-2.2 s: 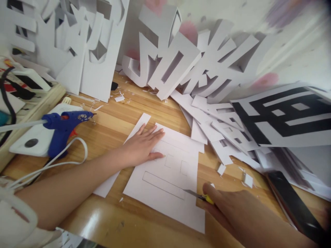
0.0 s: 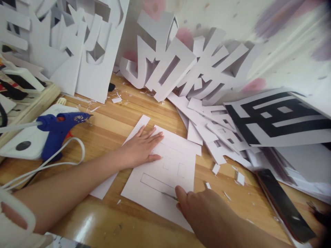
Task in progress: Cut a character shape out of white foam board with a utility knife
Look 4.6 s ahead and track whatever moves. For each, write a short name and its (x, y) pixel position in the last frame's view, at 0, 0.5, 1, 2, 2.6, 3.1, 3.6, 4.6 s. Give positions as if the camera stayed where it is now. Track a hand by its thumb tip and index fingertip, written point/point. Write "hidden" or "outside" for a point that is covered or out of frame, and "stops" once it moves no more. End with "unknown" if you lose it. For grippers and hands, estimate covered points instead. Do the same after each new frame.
white foam board character with pencil outlines: (161, 167) (161, 168) (161, 168) (161, 167) (162, 168) (161, 168) (160, 169) (152, 173)
yellow and black utility knife: (179, 200) (196, 209) (205, 202) (156, 190) (180, 201) (197, 209) (204, 199) (200, 191)
right hand: (195, 219)/(179, 204) (204, 220)/(192, 211) (201, 202)/(202, 205) (162, 192)/(160, 194) (190, 205)/(186, 208) (204, 210)/(199, 213) (201, 197)/(202, 199) (187, 179)/(190, 187)

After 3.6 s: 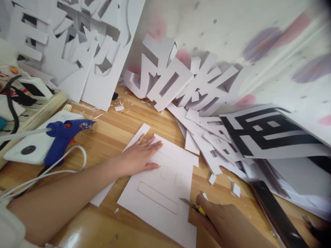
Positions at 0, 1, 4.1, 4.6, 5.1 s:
white foam board character with pencil outlines: (159, 177) (151, 181) (150, 188) stops
yellow and black utility knife: (201, 210) (197, 201) (210, 190) (210, 190) (215, 200)
left hand: (160, 166)/(162, 144) (145, 150)/(161, 135) unknown
right hand: (198, 207)/(199, 210) (184, 188)/(188, 196) (201, 174)/(199, 187) stops

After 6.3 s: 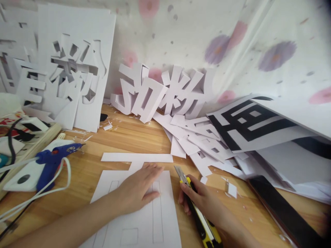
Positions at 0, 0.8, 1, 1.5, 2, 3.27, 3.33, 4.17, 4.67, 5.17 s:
yellow and black utility knife: (195, 207) (174, 197) (173, 196) (175, 197) (176, 197) (173, 196) (174, 197) (179, 197) (181, 196) (175, 196)
left hand: (158, 192)/(165, 168) (161, 213)/(166, 161) (160, 212)/(166, 161) (161, 210)/(166, 161) (160, 211)/(167, 161) stops
right hand: (180, 180)/(182, 189) (173, 198)/(177, 203) (172, 197)/(176, 203) (172, 195)/(176, 202) (173, 196)/(177, 203) (175, 202)/(175, 191) (176, 202)/(176, 193) (193, 198)/(185, 198) (186, 195)/(188, 202) (176, 193)/(177, 200)

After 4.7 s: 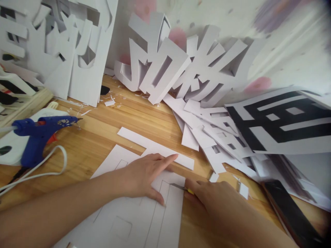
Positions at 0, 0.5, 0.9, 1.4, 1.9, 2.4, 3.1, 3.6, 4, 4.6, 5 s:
yellow and black utility knife: (190, 191) (182, 189) (182, 189) (179, 187) (179, 187) (181, 188) (184, 190) (190, 192) (188, 191) (182, 187) (179, 185)
right hand: (196, 190)/(197, 198) (185, 187)/(185, 194) (188, 190)/(183, 194) (194, 192)/(187, 196) (190, 190)/(188, 193) (198, 193)/(190, 194) (203, 195)/(191, 195) (205, 194)/(194, 192) (210, 198)/(192, 194) (194, 192)/(190, 193) (196, 204)/(196, 211)

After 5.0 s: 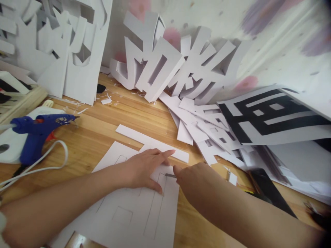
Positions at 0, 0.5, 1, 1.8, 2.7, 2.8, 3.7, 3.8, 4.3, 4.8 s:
right hand: (190, 192)/(191, 198) (186, 187)/(188, 188) (181, 183)/(186, 190) (185, 183)/(182, 185) (198, 187)/(187, 188) (196, 186)/(187, 188) (184, 181)/(187, 187) (183, 181)/(187, 186) (181, 181)/(181, 186) (180, 183)/(181, 180)

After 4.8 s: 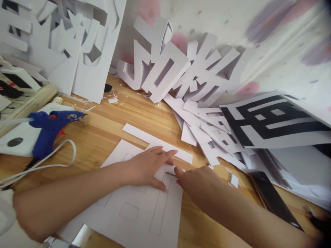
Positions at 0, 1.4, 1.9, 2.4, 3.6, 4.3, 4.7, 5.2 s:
yellow and black utility knife: (176, 176) (183, 180) (181, 179) (181, 179) (175, 176) (180, 179) (181, 179) (179, 178)
right hand: (184, 182)/(185, 179) (194, 179)/(193, 185) (189, 180)/(189, 185) (189, 180)/(189, 185) (185, 179)/(186, 182) (189, 179)/(189, 183) (189, 179)/(189, 182) (197, 189)/(189, 186)

